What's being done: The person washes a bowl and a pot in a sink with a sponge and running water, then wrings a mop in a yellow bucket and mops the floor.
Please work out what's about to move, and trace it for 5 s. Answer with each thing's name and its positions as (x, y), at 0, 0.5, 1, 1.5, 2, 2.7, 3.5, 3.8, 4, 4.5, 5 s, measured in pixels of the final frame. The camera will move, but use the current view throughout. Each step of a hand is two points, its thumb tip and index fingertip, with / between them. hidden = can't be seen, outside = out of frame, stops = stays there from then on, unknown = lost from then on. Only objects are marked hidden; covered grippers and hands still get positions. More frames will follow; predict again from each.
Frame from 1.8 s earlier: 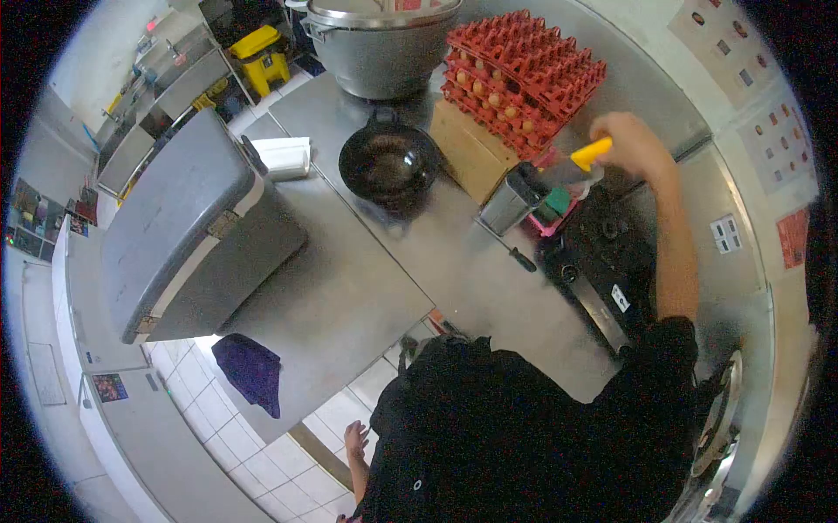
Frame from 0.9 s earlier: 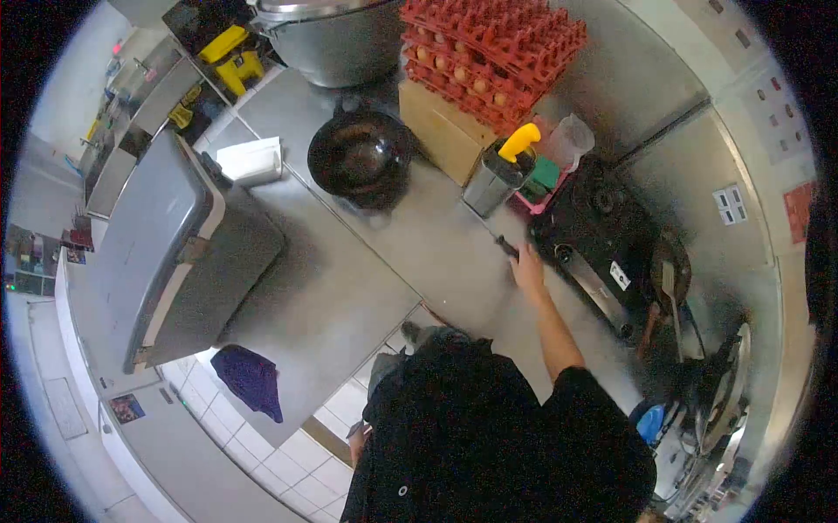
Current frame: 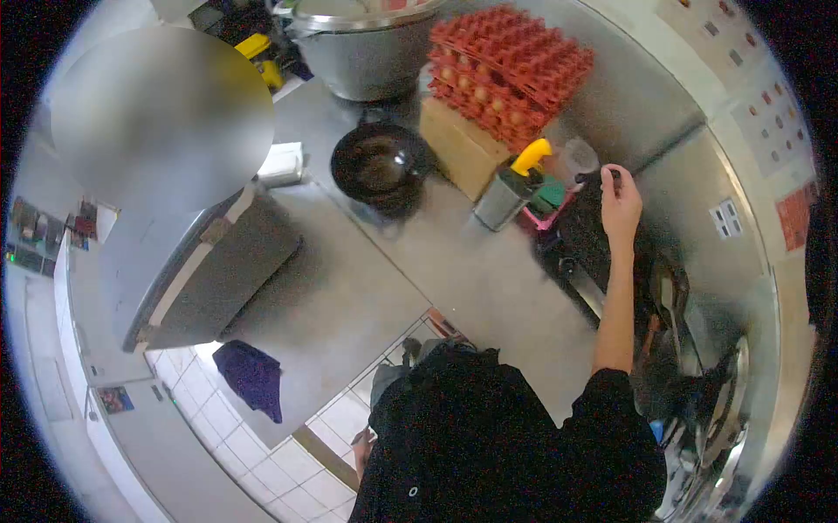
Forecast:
left hand: (365, 429)/(368, 428) (380, 467)/(380, 465) (380, 517)/(385, 515) (270, 487)/(273, 486) (173, 456)/(177, 455) (133, 365)/(137, 371) (111, 263)/(115, 268) (110, 247)/(112, 250) (108, 200)/(109, 202) (134, 107)/(135, 106) (148, 102)/(148, 100)
right hand: (609, 175)/(611, 172) (535, 189)/(558, 179) (303, 457)/(292, 447) (249, 468)/(243, 457) (186, 406)/(187, 399) (187, 286)/(190, 288) (161, 183)/(164, 184) (131, 148)/(132, 149) (125, 153)/(126, 155) (152, 91)/(154, 93) (183, 87)/(188, 85)

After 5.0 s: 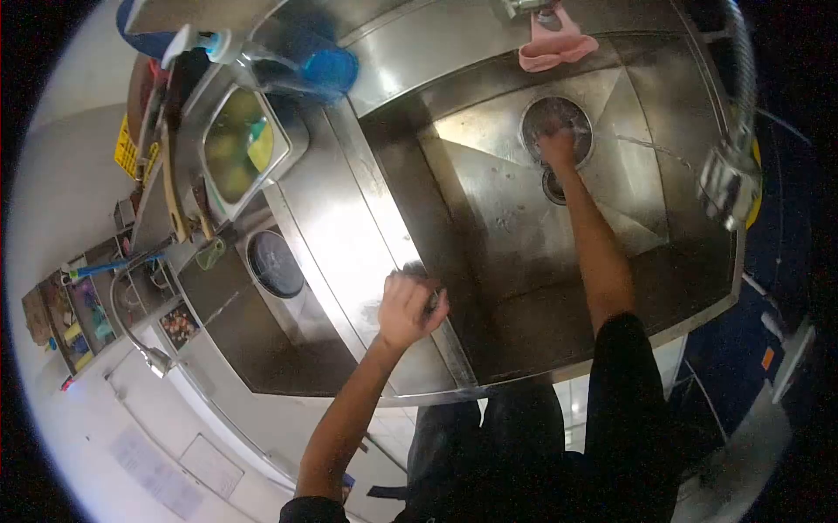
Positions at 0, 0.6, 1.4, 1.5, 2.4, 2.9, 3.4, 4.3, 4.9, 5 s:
small steel bowl: (557, 129) (529, 132) (612, 296) (629, 286) (695, 278) (723, 235) (648, 306) (649, 354) (645, 244) (610, 198)
left hand: (440, 295)/(434, 284) (416, 198)/(411, 174) (482, 287)/(474, 269) (457, 270)/(452, 244) (680, 279)/(686, 268) (578, 142)/(583, 141) (517, 180)/(489, 163) (617, 215)/(623, 182) (507, 293)/(502, 257) (489, 325)/(489, 297)
right hand: (543, 128)/(555, 119) (548, 156)/(558, 138) (640, 302)/(644, 266) (655, 286)/(660, 251) (712, 294)/(688, 261) (729, 259)/(743, 218) (644, 333)/(656, 300) (633, 384)/(639, 368) (646, 259)/(641, 249) (615, 208)/(608, 204)

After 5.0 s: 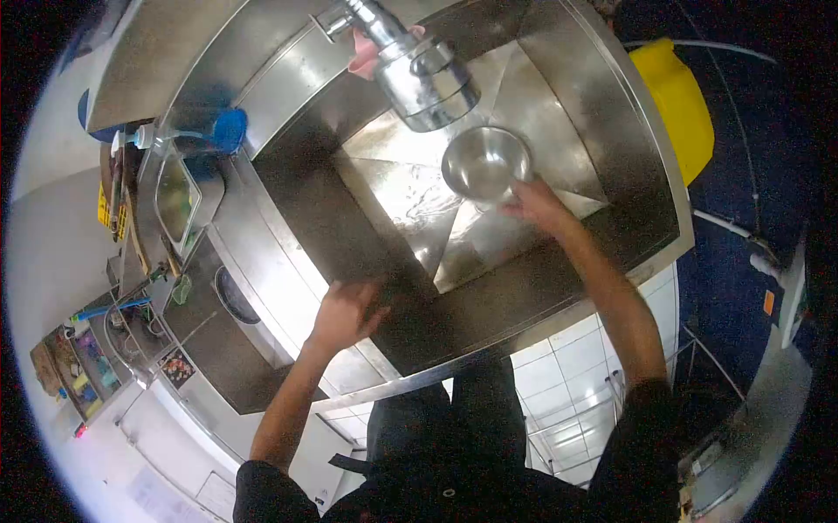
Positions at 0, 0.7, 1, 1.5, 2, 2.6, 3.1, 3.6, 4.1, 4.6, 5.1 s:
small steel bowl: (486, 165) (430, 119) (430, 119) (430, 119) (430, 119) (430, 119) (435, 125) (469, 126) (399, 334) (486, 145) (470, 158)
left hand: (387, 310)/(380, 284) (381, 310)/(374, 300) (381, 310)/(376, 300) (381, 307)/(376, 298) (377, 309)/(370, 306) (446, 45)/(466, 33) (269, 301)/(250, 287) (301, 416)/(289, 408) (276, 451)/(273, 445) (329, 494)/(329, 487) (334, 486)/(335, 479)
right hand: (509, 175)/(511, 175) (511, 182)/(526, 170) (469, 190)/(489, 165) (474, 179)/(501, 164) (439, 144)/(434, 139) (457, 270)/(454, 257) (484, 132)/(472, 135) (504, 145)/(498, 145) (461, 323)/(466, 332) (524, 137)/(530, 147) (485, 172)/(488, 178)

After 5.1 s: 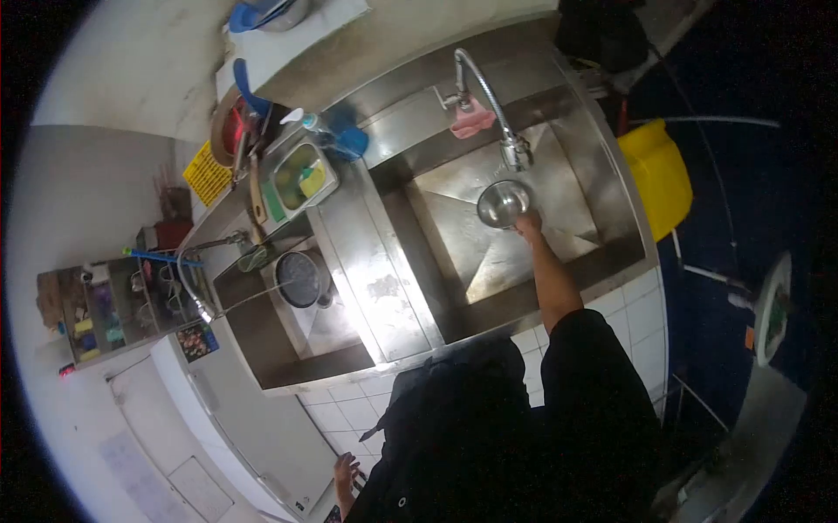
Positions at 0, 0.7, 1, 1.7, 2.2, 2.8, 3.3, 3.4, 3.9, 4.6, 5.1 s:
small steel bowl: (504, 204) (482, 177) (478, 175) (478, 175) (473, 185) (430, 243) (233, 329) (230, 331) (268, 281) (291, 246) (232, 94)
left hand: (350, 456)/(350, 452) (342, 459)/(340, 455) (367, 308)/(367, 304) (450, 103)/(441, 95) (446, 263)/(441, 247) (321, 318)/(326, 311) (290, 279)/(292, 276) (292, 275)/(294, 277) (276, 275)/(279, 272) (281, 325)/(290, 324) (302, 335)/(303, 333)
right hand: (514, 214)/(515, 219) (494, 161)/(490, 159) (476, 223)/(478, 215) (508, 241)/(506, 242) (497, 187)/(499, 192) (471, 246)/(476, 251) (251, 342)/(252, 339) (250, 345)/(250, 343) (302, 285)/(305, 292) (332, 268)/(333, 273) (255, 90)/(255, 95)

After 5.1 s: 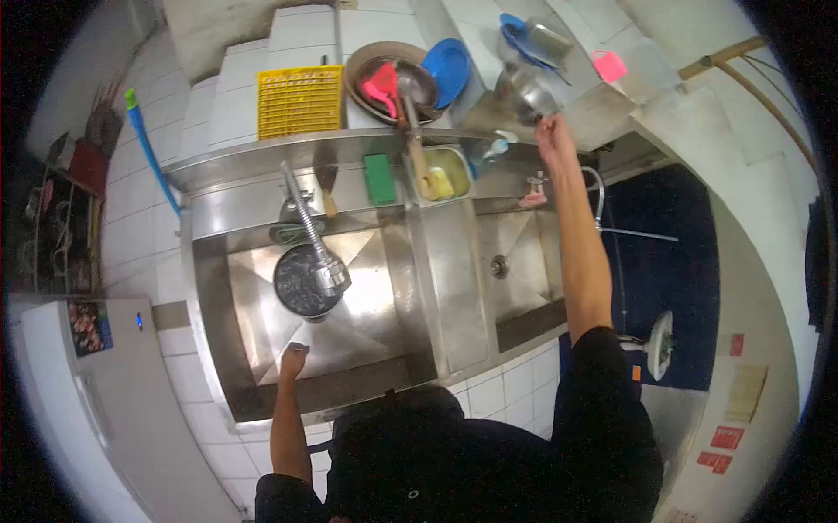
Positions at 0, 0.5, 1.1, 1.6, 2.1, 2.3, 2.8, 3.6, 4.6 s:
small steel bowl: (528, 94) (507, 73) (507, 74) (507, 74) (507, 74) (507, 74) (507, 74) (507, 74) hidden
green scrubbing sponge: (378, 179) (378, 179) (378, 179) (378, 179) (378, 179) (378, 179) (378, 179) (371, 171) (381, 281)
left hand: (308, 349)/(301, 347) (300, 377)/(296, 378) (284, 389)/(274, 387) (280, 387)/(270, 386) (280, 386)/(270, 386) (282, 387)/(272, 386) (278, 387)/(270, 387) (294, 332)/(283, 333) (307, 298)/(303, 298)
right hand: (550, 116)/(550, 119) (534, 91)/(526, 97) (338, 327)/(333, 323) (317, 285)/(322, 276) (314, 289)/(318, 284) (307, 271)/(306, 261) (337, 280)/(335, 272) (346, 202)/(346, 183) (368, 292)/(374, 271)

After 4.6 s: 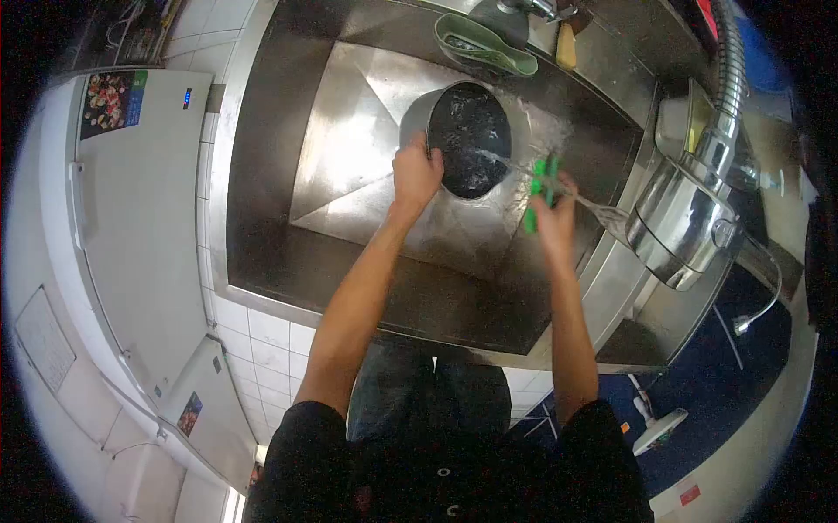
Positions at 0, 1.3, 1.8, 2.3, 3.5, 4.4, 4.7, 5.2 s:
metal pot with black interior: (458, 140) (372, 197) (386, 196) (404, 217) (422, 226) (434, 232) (441, 232) (453, 236)
green scrubbing sponge: (542, 191) (454, 243) (443, 229) (433, 217) (429, 282) (463, 276) (456, 286) (477, 266)
left hand: (436, 152)/(429, 148) (341, 186)/(345, 172) (368, 182)/(373, 175) (374, 211)/(376, 206) (382, 210)/(383, 198) (404, 205)/(408, 195) (412, 203)/(414, 193) (426, 212)/(428, 203)
right hand: (532, 201)/(555, 178) (449, 252)/(463, 225) (410, 217)/(416, 203) (418, 250)/(422, 240) (413, 269)/(413, 261) (440, 267)/(447, 257) (437, 268)/(442, 258) (455, 280)/(461, 271)

